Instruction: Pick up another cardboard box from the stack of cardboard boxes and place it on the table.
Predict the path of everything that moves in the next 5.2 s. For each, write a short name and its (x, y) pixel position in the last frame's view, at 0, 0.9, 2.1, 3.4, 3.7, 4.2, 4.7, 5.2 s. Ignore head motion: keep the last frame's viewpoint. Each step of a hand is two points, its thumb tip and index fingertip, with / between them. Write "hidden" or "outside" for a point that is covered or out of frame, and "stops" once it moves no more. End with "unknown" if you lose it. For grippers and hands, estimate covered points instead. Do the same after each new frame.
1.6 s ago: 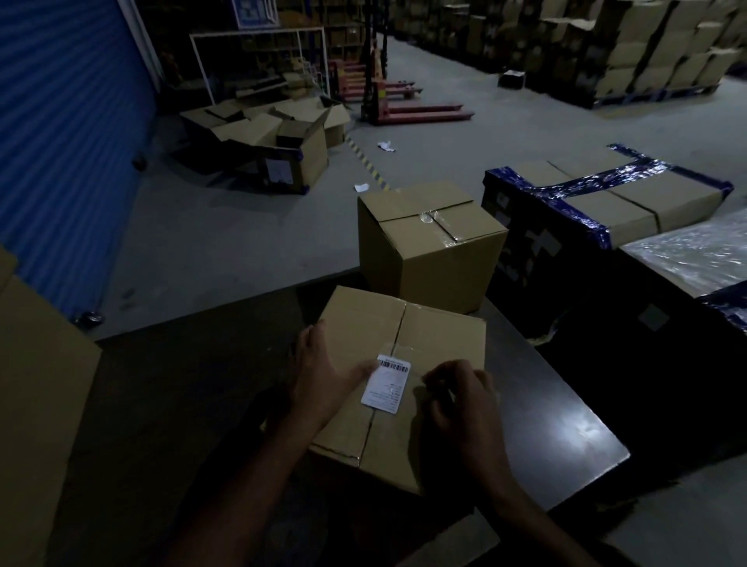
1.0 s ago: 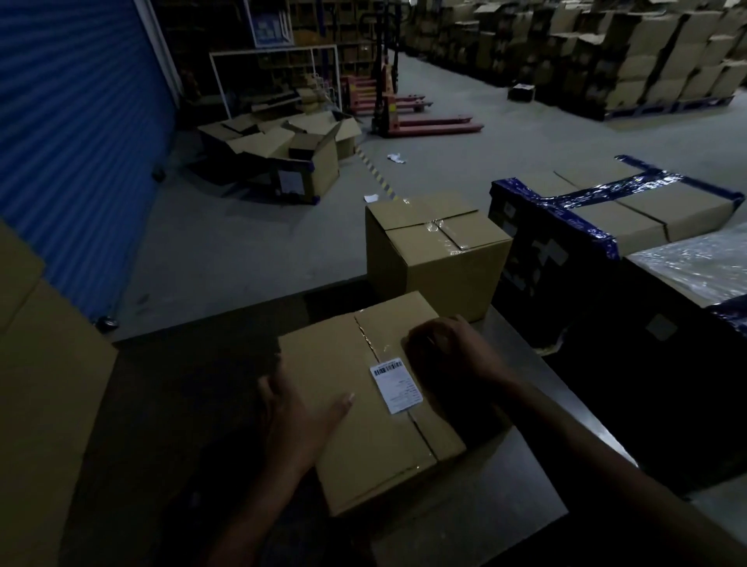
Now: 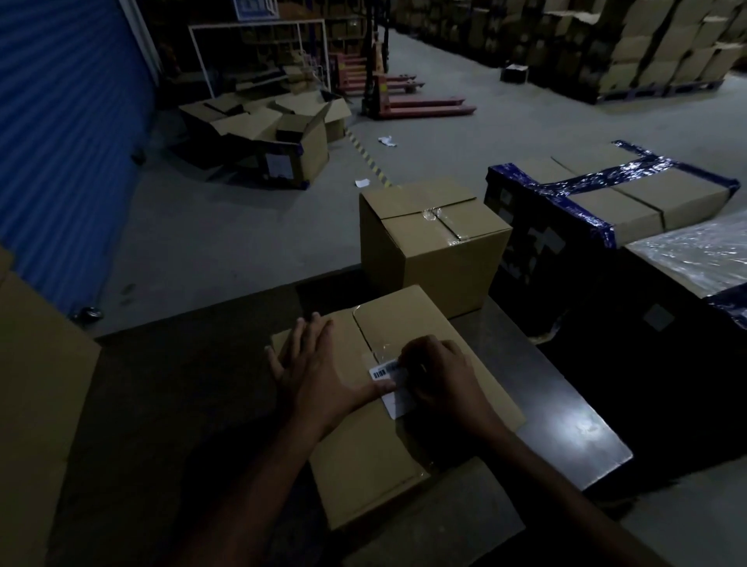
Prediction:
brown cardboard box: (394, 404) (385, 398) (379, 397) (368, 398) stops
left hand: (395, 381)/(330, 311) (392, 374)/(325, 302) (393, 376)/(317, 313) (360, 371)/(289, 331) (394, 375)/(315, 316) (392, 375)/(317, 320) stops
right hand: (400, 379)/(402, 356) (390, 388)/(399, 378) (406, 372)/(411, 355) (407, 357)/(408, 336) (411, 368)/(416, 343) (409, 369)/(419, 355) (413, 369)/(423, 351) (415, 364)/(419, 357)

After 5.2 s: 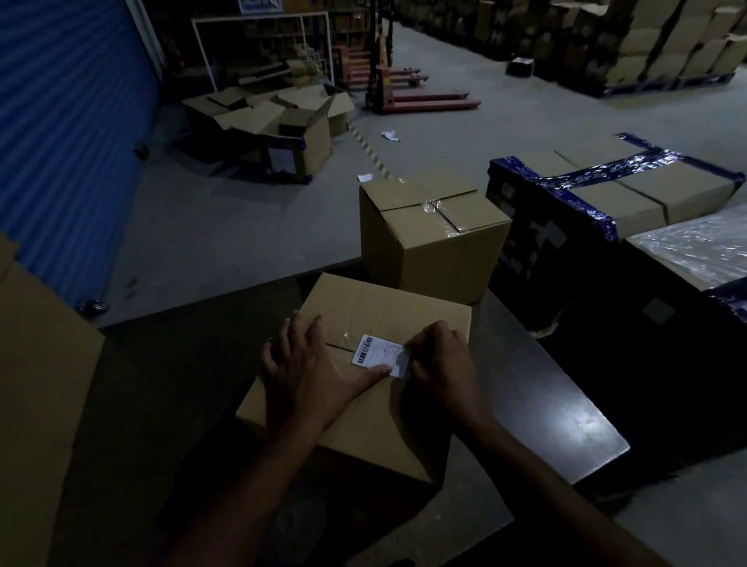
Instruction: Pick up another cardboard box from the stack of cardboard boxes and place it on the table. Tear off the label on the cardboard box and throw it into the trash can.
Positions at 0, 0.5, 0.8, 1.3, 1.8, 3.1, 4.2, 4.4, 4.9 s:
brown cardboard box: (362, 388) (362, 388) (362, 389) (361, 387) (360, 391) (415, 417) (415, 417) (415, 417) (360, 404)
white barcode label: (382, 355) (382, 356) (382, 356) (380, 353) (383, 328) outside hidden hidden hidden
left hand: (388, 365)/(314, 312) (388, 364)/(315, 311) (388, 364)/(315, 311) (387, 361)/(316, 311) (312, 344)/(314, 320) outside (657, 505)/(640, 469) (595, 450)/(577, 412) (457, 461)/(409, 400)
right hand: (411, 353)/(414, 346) (418, 347)/(423, 341) (404, 362)/(411, 355) (398, 356)/(409, 333) (398, 339)/(400, 319) outside (638, 505)/(633, 497) (572, 438)/(571, 425) (430, 340)/(434, 319)

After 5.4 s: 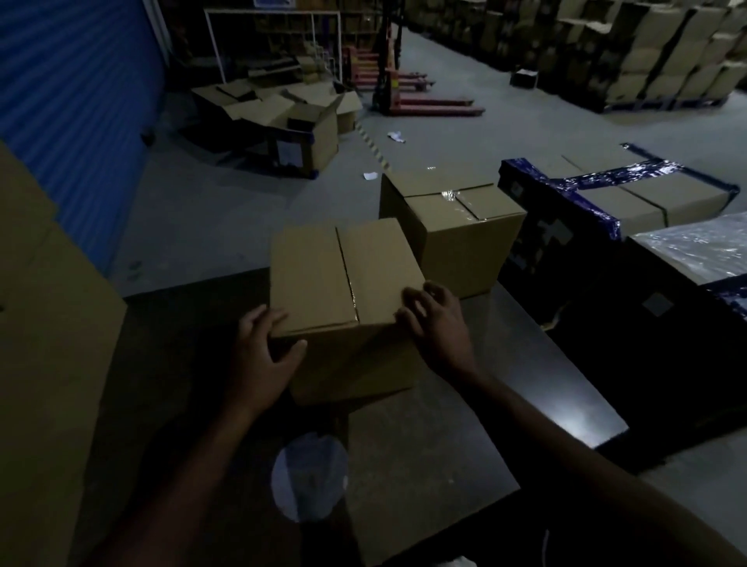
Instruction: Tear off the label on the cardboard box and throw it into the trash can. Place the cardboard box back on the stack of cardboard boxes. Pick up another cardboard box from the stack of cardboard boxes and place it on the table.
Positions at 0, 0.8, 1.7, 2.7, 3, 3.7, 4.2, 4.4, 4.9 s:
brown cardboard box: (347, 306) (351, 242) stops
brown cardboard box: hidden hidden outside outside outside outside outside outside (164, 317)
left hand: (305, 345)/(288, 314) (318, 261)/(295, 234) (217, 279)/(189, 257) unknown
right hand: (402, 309)/(406, 290) (393, 238)/(391, 231) (254, 268)/(252, 257) unknown

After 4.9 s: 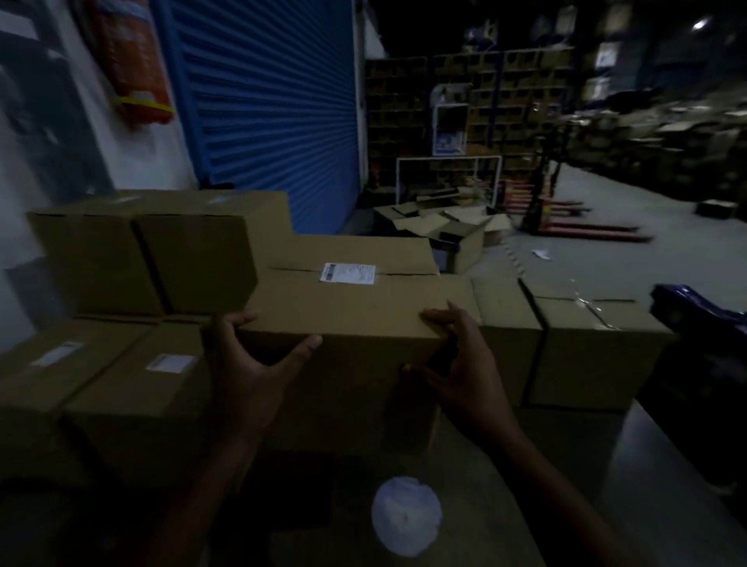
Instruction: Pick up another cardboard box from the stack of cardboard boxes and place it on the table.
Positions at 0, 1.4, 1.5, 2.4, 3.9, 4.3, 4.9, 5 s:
brown cardboard box: (344, 339) (569, 473) (576, 476) (573, 482) (591, 480) (578, 482) stops
left hand: (315, 341)/(255, 308) (568, 386)/(530, 339) (574, 389)/(532, 340) (593, 405)/(540, 353) (592, 399)/(539, 353) (563, 402)/(514, 352) (590, 413)/(542, 354) (590, 414)/(541, 354)
right hand: (409, 369)/(427, 313) (581, 416)/(581, 405) (589, 417)/(588, 407) (596, 419)/(602, 408) (607, 427)/(617, 422) (625, 416)/(626, 407) (600, 424)/(615, 415) (600, 422)/(616, 416)

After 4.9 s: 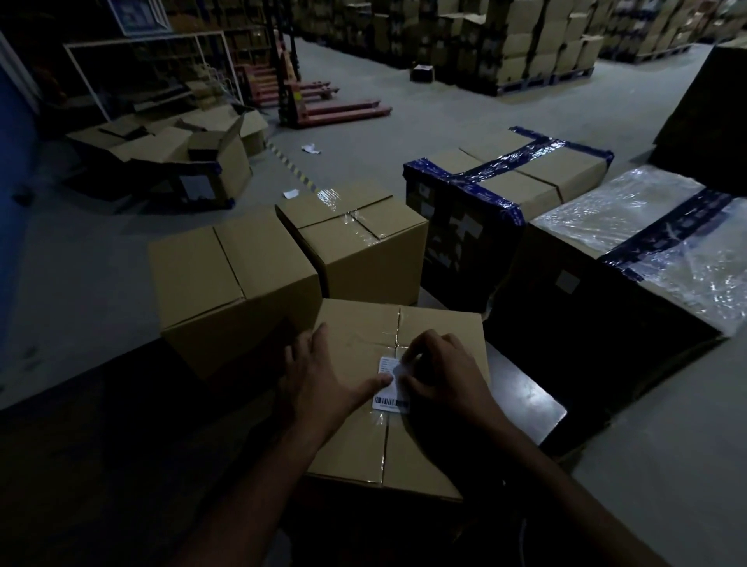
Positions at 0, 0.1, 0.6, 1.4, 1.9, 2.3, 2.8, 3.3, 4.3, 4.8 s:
brown cardboard box: (397, 401) (397, 401) (397, 401) (397, 401) (386, 398) (422, 410) (423, 410) (420, 410) (407, 406) (406, 405)
left hand: (389, 373)/(321, 318) (389, 373)/(321, 318) (389, 372)/(323, 320) (388, 373)/(322, 318) (402, 375)/(373, 291) (410, 366)/(343, 312) (404, 366)/(342, 312) (404, 367)/(340, 310) (413, 384)/(334, 323) (412, 383)/(335, 321)
right hand: (400, 375)/(410, 361) (399, 372)/(411, 360) (392, 376)/(398, 359) (403, 381)/(411, 365) (405, 402)/(408, 379) (420, 366)/(409, 346) (412, 369)/(414, 356) (413, 372)/(416, 360) (410, 380)/(417, 365) (419, 386)/(428, 364)

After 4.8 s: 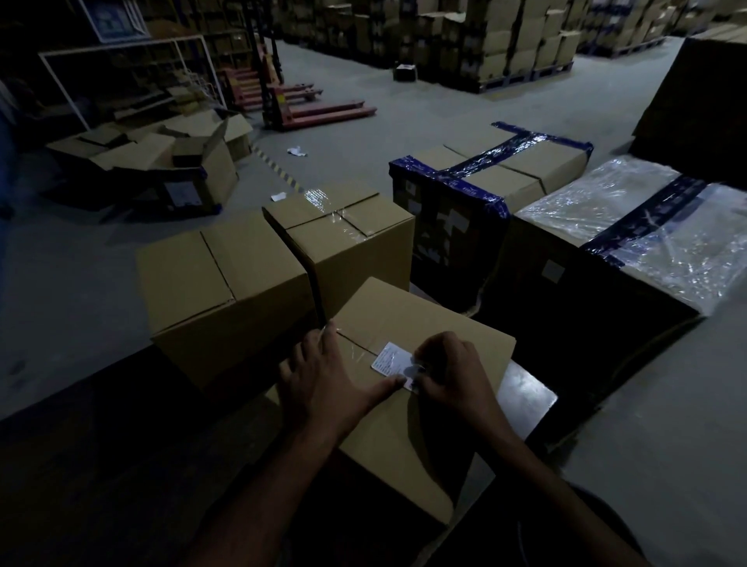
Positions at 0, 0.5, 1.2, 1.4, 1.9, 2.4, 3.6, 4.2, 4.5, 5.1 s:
brown cardboard box: (399, 396) (399, 396) (394, 391) (396, 389) (396, 389) (395, 390) (412, 400) stops
white barcode label: (397, 365) (397, 365) (397, 365) (397, 365) (397, 365) (397, 365) (397, 365) (407, 371) stops
left hand: (404, 374)/(326, 317) (403, 374)/(326, 318) (375, 367)/(294, 316) (396, 367)/(316, 313) (394, 368)/(316, 316) (394, 366)/(317, 316) (399, 384)/(335, 329) stops
right hand: (412, 377)/(419, 355) (418, 378)/(429, 358) (421, 372)/(421, 353) (413, 369)/(414, 357) (409, 371)/(417, 357) (415, 373)/(427, 348) (429, 377)/(436, 363) (429, 371)/(434, 358) (427, 369)/(431, 356) (422, 363)/(430, 346)

